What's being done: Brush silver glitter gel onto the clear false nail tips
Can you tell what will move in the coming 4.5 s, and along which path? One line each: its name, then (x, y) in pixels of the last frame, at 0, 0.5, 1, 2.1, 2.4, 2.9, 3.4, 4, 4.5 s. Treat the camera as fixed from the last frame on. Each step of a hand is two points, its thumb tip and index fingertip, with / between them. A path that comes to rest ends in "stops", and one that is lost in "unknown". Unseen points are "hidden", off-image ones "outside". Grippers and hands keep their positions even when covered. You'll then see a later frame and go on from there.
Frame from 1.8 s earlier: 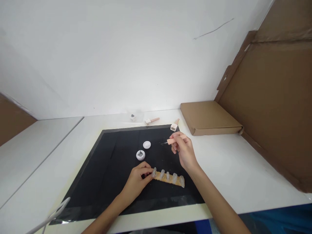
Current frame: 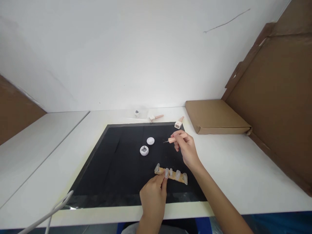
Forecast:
peach-handled nail brush: (173, 139) (171, 142) (158, 158) (159, 150) (168, 140) (165, 138) (162, 138) (162, 138) (171, 130)
clear false nail tip: (167, 173) (164, 174) (152, 177) (154, 166) (159, 151) (157, 145) (155, 144) (157, 145) (159, 145)
left hand: (163, 177)/(166, 174) (163, 177)/(166, 175) (154, 177)/(159, 181) (152, 168)/(156, 167) (146, 147)/(150, 143) (137, 141)/(140, 137) (134, 142)/(138, 137) (141, 148)/(142, 143) (144, 145)/(145, 142)
right hand: (174, 133)/(172, 139) (172, 137)/(166, 141) (155, 160)/(146, 166) (155, 166)/(153, 158) (161, 150)/(163, 145) (160, 145)/(161, 143) (160, 146)/(158, 143) (161, 145)/(157, 143) (166, 130)/(164, 129)

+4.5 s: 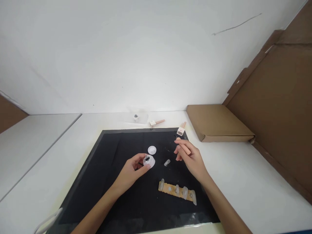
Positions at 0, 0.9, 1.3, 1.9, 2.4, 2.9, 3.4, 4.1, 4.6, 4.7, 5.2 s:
peach-handled nail brush: (183, 146) (174, 169) (174, 169) (168, 172) (167, 173) (167, 172) (168, 171) (166, 172) (167, 171) (167, 171) (170, 168)
small white jar of silver gel: (149, 161) (150, 168) (149, 167) (154, 170) (154, 171) (154, 171) (153, 169) (155, 172) (157, 175) stops
left hand: (150, 164)/(151, 158) (148, 178)/(149, 163) (146, 176)/(151, 161) (152, 177)/(156, 164) (153, 177)/(157, 165) (153, 177)/(158, 165) (151, 173)/(157, 164) (155, 177)/(160, 166) (158, 180)/(164, 170) (158, 181)/(165, 171) (156, 180)/(162, 169)
right hand: (178, 146)/(173, 143) (172, 168)/(167, 167) (173, 170)/(166, 169) (164, 175)/(157, 171) (163, 176)/(157, 171) (163, 175)/(157, 171) (164, 172)/(158, 168) (160, 172)/(156, 172) (161, 169)/(161, 179) (162, 168)/(162, 178) (169, 160)/(166, 171)

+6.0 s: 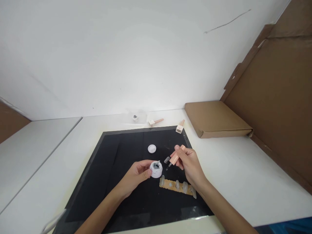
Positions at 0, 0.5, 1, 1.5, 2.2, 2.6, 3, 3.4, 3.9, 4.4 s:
peach-handled nail brush: (175, 157) (177, 146) (168, 152) (166, 155) (171, 149) (169, 150) (168, 152) (168, 151) (169, 152) (167, 159)
small white jar of silver gel: (156, 170) (152, 170) (152, 170) (154, 173) (153, 174) (151, 167) (151, 162) (150, 161) (149, 161) (147, 159)
clear false nail tip: (167, 160) (167, 160) (167, 160) (167, 160) (167, 160) (167, 160) (167, 160) (166, 159) (162, 162) (158, 170)
left hand: (154, 170)/(160, 164) (153, 172)/(154, 165) (154, 173)/(154, 166) (156, 174)/(157, 169) (153, 175)/(156, 170) (154, 171)/(153, 162) (154, 165)/(150, 158) (150, 164)/(149, 156) (148, 165)/(150, 159) (156, 175)/(160, 171)
right hand: (174, 144)/(171, 158) (177, 142)/(170, 147) (164, 161)/(158, 152) (165, 164)/(157, 159) (169, 157)/(163, 151) (176, 161)/(163, 153) (173, 161)/(163, 156) (170, 160)/(163, 155) (165, 162)/(161, 157) (162, 171)/(158, 165)

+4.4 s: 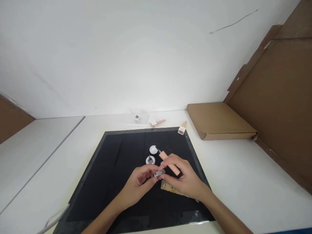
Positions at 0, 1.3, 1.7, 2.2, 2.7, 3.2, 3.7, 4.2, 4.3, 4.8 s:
peach-handled nail brush: (169, 162) (169, 166) (169, 166) (171, 168) (170, 170) (172, 167) (170, 172) (175, 169) (173, 174) (172, 170)
clear false nail tip: (160, 174) (154, 173) (154, 173) (154, 172) (154, 172) (153, 170) (154, 169) (151, 169) (152, 170) (153, 174)
left hand: (158, 178)/(162, 173) (158, 175)/(157, 181) (156, 174)/(157, 179) (156, 173)/(156, 178) (156, 173)/(156, 180) (155, 172)/(154, 177) (155, 172)/(157, 175) (153, 171)/(155, 174) (154, 171)/(156, 174) (154, 174)/(156, 178)
right hand: (164, 174)/(160, 168) (167, 170)/(162, 171) (166, 169)/(161, 171) (167, 169)/(161, 171) (168, 172)/(161, 174) (169, 167)/(164, 172) (168, 174)/(161, 177) (176, 172)/(168, 176) (174, 174)/(166, 181) (170, 169)/(163, 176)

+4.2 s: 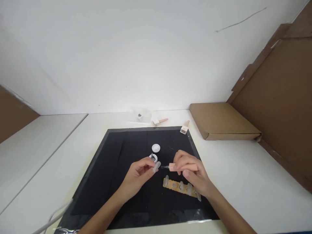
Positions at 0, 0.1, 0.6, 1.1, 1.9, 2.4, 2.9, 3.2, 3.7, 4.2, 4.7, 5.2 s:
peach-handled nail brush: (180, 167) (178, 171) (177, 168) (176, 174) (176, 176) (183, 164) (173, 172) (174, 170) (181, 164) (174, 176) (176, 172) (178, 172)
left hand: (157, 168)/(159, 171) (158, 168)/(160, 171) (159, 171)/(161, 175) (159, 171)/(162, 174) (160, 172)/(160, 175) (155, 169)/(156, 171) (160, 169)/(159, 174) (158, 168)/(158, 173) (157, 169)/(157, 174) (159, 170)/(157, 176) (157, 169)/(154, 177) (153, 164)/(151, 172)
right hand: (181, 169)/(173, 173) (180, 172)/(171, 178) (175, 167)/(168, 173) (175, 174)/(167, 181) (176, 179)/(168, 183) (180, 160)/(175, 167) (172, 174)/(164, 175) (173, 171)/(165, 172) (178, 163)/(173, 156) (174, 178)/(164, 177) (175, 175)/(166, 173) (175, 171)/(168, 172)

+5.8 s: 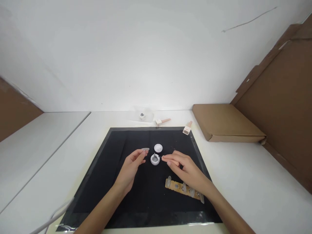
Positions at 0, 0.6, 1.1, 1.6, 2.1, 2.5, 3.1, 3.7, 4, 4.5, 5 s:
peach-handled nail brush: (170, 161) (168, 165) (169, 165) (169, 165) (171, 165) (179, 155) (175, 169) (177, 170) (174, 170) (176, 169) (190, 147)
small white jar of silver gel: (155, 159) (161, 162) (161, 163) stops
clear false nail tip: (145, 150) (156, 155) (157, 156) (157, 156) (157, 157) (156, 156) (158, 159) stops
left hand: (149, 151)/(150, 153) (158, 155)/(159, 159) (159, 156)/(160, 161) (159, 157)/(159, 162) (159, 158)/(160, 162) (157, 158)/(159, 160) (157, 160)/(159, 166) stops
right hand: (168, 162)/(161, 159) (167, 165)/(161, 167) (168, 165)/(161, 167) (169, 165)/(162, 169) (170, 164)/(164, 168) (180, 153)/(172, 154) (174, 169)/(165, 168) (175, 168)/(167, 170) (174, 169)/(165, 171) (175, 169)/(166, 171) (192, 144)/(188, 149)

